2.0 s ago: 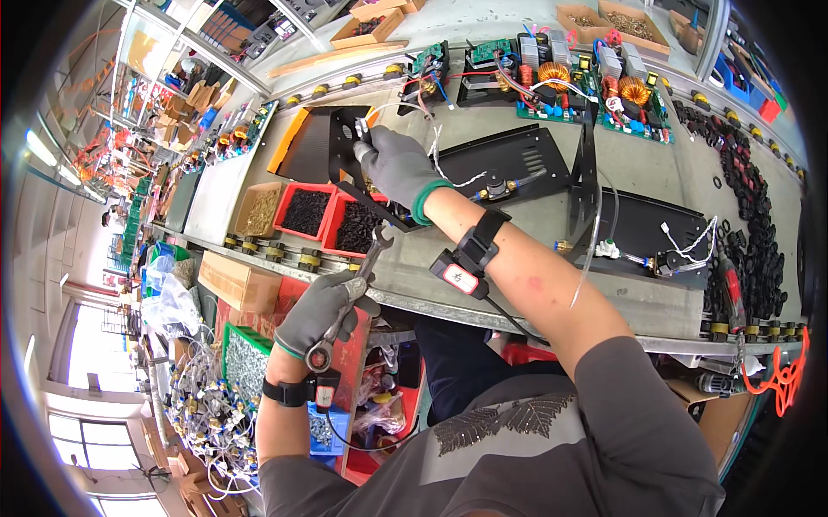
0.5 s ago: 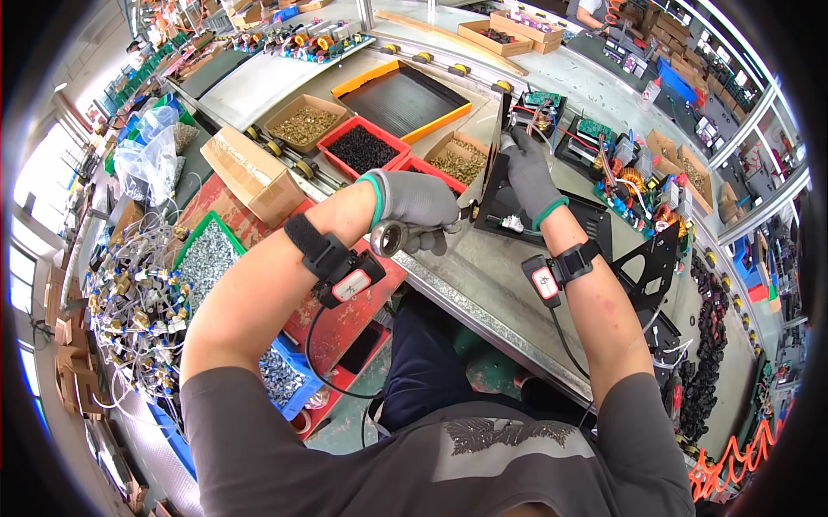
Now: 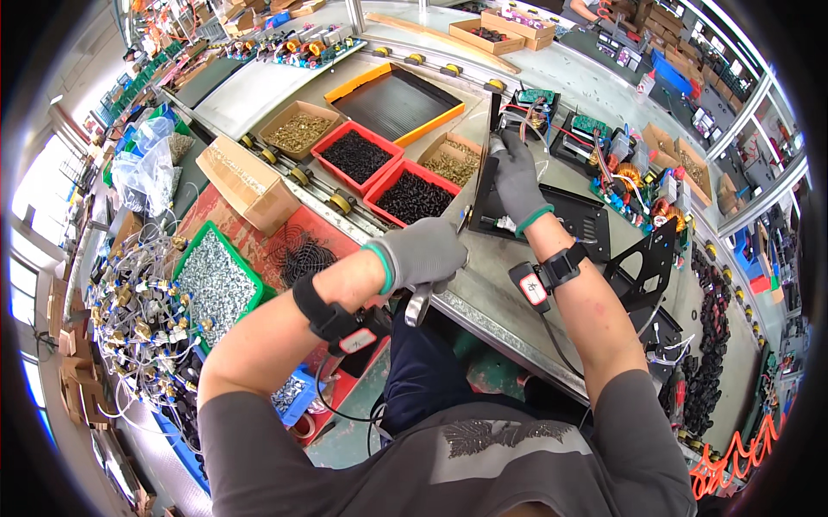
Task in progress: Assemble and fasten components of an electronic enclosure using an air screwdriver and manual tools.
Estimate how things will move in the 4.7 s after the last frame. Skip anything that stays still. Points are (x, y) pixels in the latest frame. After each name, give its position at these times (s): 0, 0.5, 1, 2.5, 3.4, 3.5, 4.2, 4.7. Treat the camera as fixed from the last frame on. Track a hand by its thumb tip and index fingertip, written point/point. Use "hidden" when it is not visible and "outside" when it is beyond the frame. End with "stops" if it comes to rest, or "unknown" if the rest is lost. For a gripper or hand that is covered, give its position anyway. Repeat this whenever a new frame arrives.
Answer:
steel combination wrench: (437, 269) (456, 283) (454, 281) (517, 345) (527, 337) (528, 337) (545, 328) (557, 317)
black L-shaped enclosure chassis: (517, 207) (520, 205) (519, 202) (540, 204) stops
black L-shaped enclosure chassis: (649, 284) (649, 284) (649, 284) (649, 284) (630, 299) (628, 297) (638, 312) (635, 309)
left hand: (458, 260)/(445, 274) (469, 281)/(456, 269) (465, 288)/(450, 266) (535, 350)/(528, 340) (547, 341)/(531, 336) (548, 339)/(532, 336) (566, 334)/(549, 335) (587, 322)/(559, 334)
right hand: (490, 139)/(488, 134) (487, 144)/(486, 136) (482, 129)/(482, 133) (684, 304)/(683, 302) (632, 247)/(630, 248) (631, 245)/(629, 246) (641, 247)/(635, 249) (642, 247)/(634, 248)

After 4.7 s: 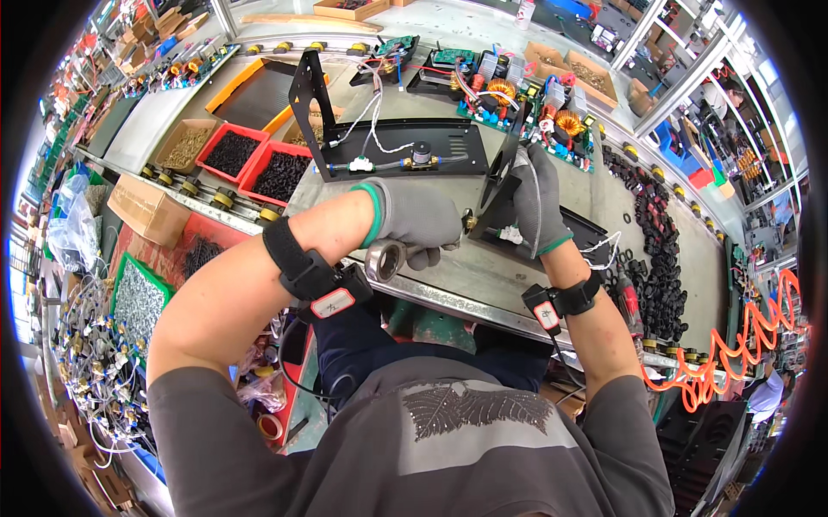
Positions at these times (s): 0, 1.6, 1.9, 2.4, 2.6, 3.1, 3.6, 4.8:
steel combination wrench: (420, 243) (443, 280) (424, 290) (416, 263) (421, 254) (456, 240) (449, 289) (424, 281)
left hand: (457, 240)/(430, 260) (446, 312)/(435, 282) (423, 302)/(417, 275) (440, 265)/(429, 266) (450, 253)/(435, 258) (473, 262)/(452, 257) (476, 307)/(470, 283) (446, 282)/(435, 273)
right hand: (513, 149)/(507, 154) (508, 149)/(500, 152) (509, 147)/(505, 155) (516, 144)/(509, 151) (512, 144)/(505, 149) (497, 149)/(492, 153) (500, 144)/(499, 151) (496, 142)/(491, 147)

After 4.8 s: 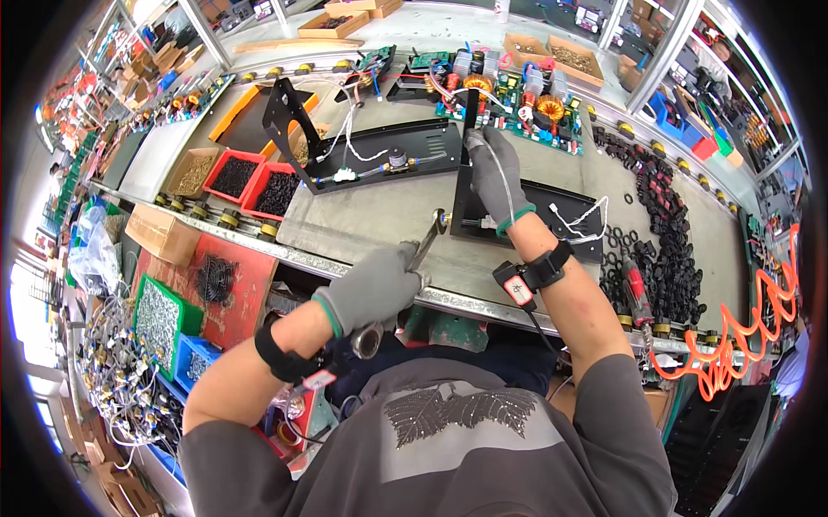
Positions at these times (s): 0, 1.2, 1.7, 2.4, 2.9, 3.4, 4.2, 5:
steel combination wrench: (405, 278) (428, 260) (437, 279) (276, 311) hidden hidden hidden hidden
black L-shaped enclosure chassis: (349, 149) (349, 149) (349, 149) (349, 149) (349, 149) (349, 149) (418, 203) (436, 195)
black L-shaped enclosure chassis: (505, 207) (497, 203) (501, 203) (435, 247) (491, 205) (511, 205) (556, 237) (556, 237)
left hand: (424, 277)/(417, 270) (468, 262)/(441, 272) (449, 293)/(440, 286) (273, 279)/(290, 291) (165, 416)/(151, 400) (277, 200)/(266, 167) (441, 245)/(431, 214) (599, 425)/(610, 398)
right hand: (468, 136)/(466, 142) (460, 138)/(460, 139) (467, 140)/(470, 146) (331, 355)/(291, 340) (489, 270)/(499, 253) (467, 240)/(467, 225) (594, 451)/(598, 445) (641, 468)/(649, 443)

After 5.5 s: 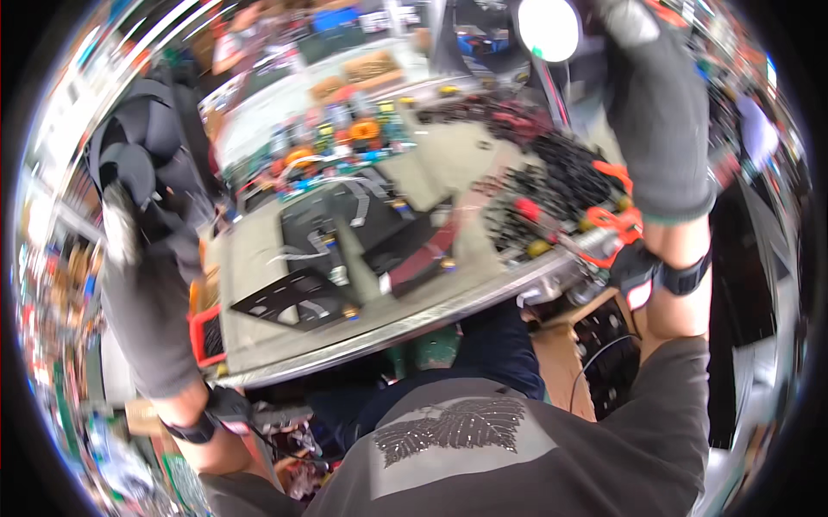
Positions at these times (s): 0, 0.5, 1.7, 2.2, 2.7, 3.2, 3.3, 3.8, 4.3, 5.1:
black L-shaped enclosure chassis: (401, 233) (401, 233) (401, 233) (401, 233) (396, 236) (400, 245) (389, 265) (377, 273) stops
black square cooling fan: (145, 162) (249, 283) hidden hidden hidden (260, 277) (260, 277) (260, 277) hidden hidden
black square cooling fan: (537, 32) (326, 186) (361, 209) (361, 209) (361, 209) hidden hidden hidden hidden hidden
red air screwdriver: (537, 217) (537, 217) (571, 222) (518, 302) (499, 292) (520, 293) (519, 299) (467, 283) (482, 269) (493, 269)
left hand: (128, 212)/(162, 197) (232, 287)/(251, 292) (379, 356)/(374, 336) (443, 258)/(435, 243) (438, 254)/(433, 237) (464, 262)/(449, 237) (426, 322)/(415, 295) (343, 435)/(324, 442) (344, 433)/(323, 443) (312, 433)/(310, 436)
right hand: (590, 11)/(557, 3) (341, 187)/(305, 179) (581, 272)/(589, 256) (521, 355)/(521, 312) (504, 340)/(506, 304) (524, 322)/(517, 290) (525, 322)/(515, 287) (495, 300)/(478, 278) (511, 293)/(489, 255) (523, 293)/(497, 256)

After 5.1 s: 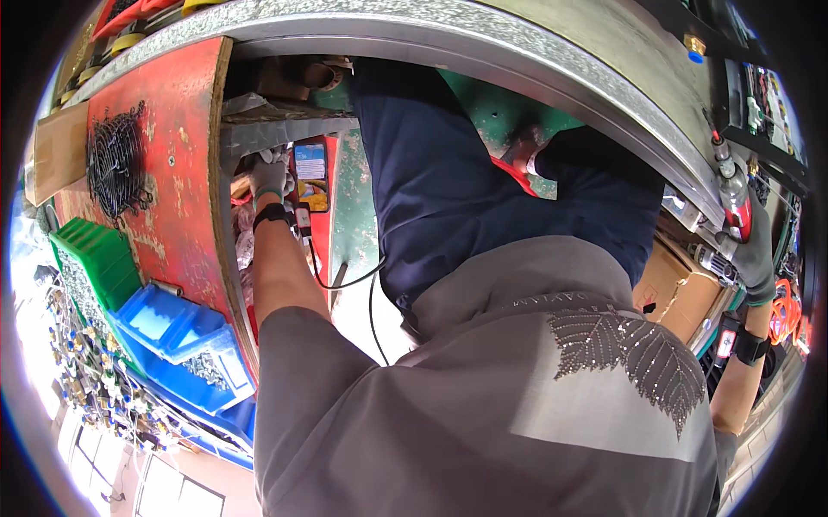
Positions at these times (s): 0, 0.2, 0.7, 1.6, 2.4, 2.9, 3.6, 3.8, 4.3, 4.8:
red air screwdriver: (735, 200) (737, 200) (740, 199) (738, 196) (732, 192) (726, 186) (725, 183) (732, 180) (742, 189) (747, 192)
left hand: (284, 157)/(279, 161) (281, 159)/(263, 158) (265, 169)/(250, 170) (272, 191)/(251, 186) (304, 230)/(288, 226) (349, 244)/(349, 241) (310, 198)/(295, 194) (294, 141)/(272, 143) (293, 129)/(291, 131) (336, 178)/(281, 176)
right hand: (724, 243)/(729, 183) (725, 240)/(736, 180) (728, 233)/(733, 196) (728, 233)/(731, 194) (722, 236)/(728, 178) (722, 233)/(732, 175) (724, 229)/(727, 189) (724, 215)/(744, 171) (758, 237)/(779, 217) (618, 268)/(628, 200)

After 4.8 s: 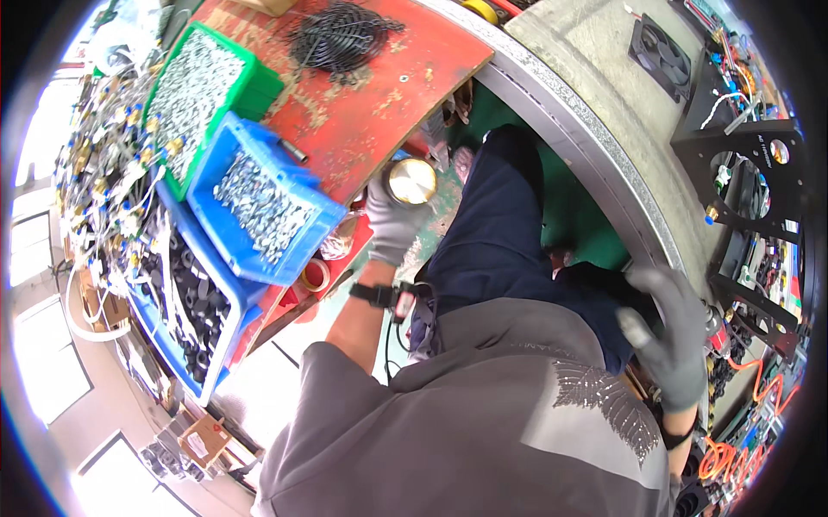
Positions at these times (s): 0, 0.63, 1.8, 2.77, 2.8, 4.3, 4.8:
bottle with gold-rimmed lid: (410, 184) (624, 277) (729, 319) (759, 238) (759, 232) (760, 213) (743, 226)
left hand: (432, 189)/(400, 157) (605, 314)/(623, 223) (681, 366)/(740, 280) (736, 295)/(744, 193) (738, 289)/(750, 189) (741, 261)/(757, 167) (757, 276)/(765, 191)
right hand: (624, 316)/(641, 276) (603, 330)/(676, 244) (711, 357)/(767, 319) (764, 256)/(787, 241) (764, 246)/(786, 231) (770, 184)/(793, 202) (780, 196)/(794, 217)

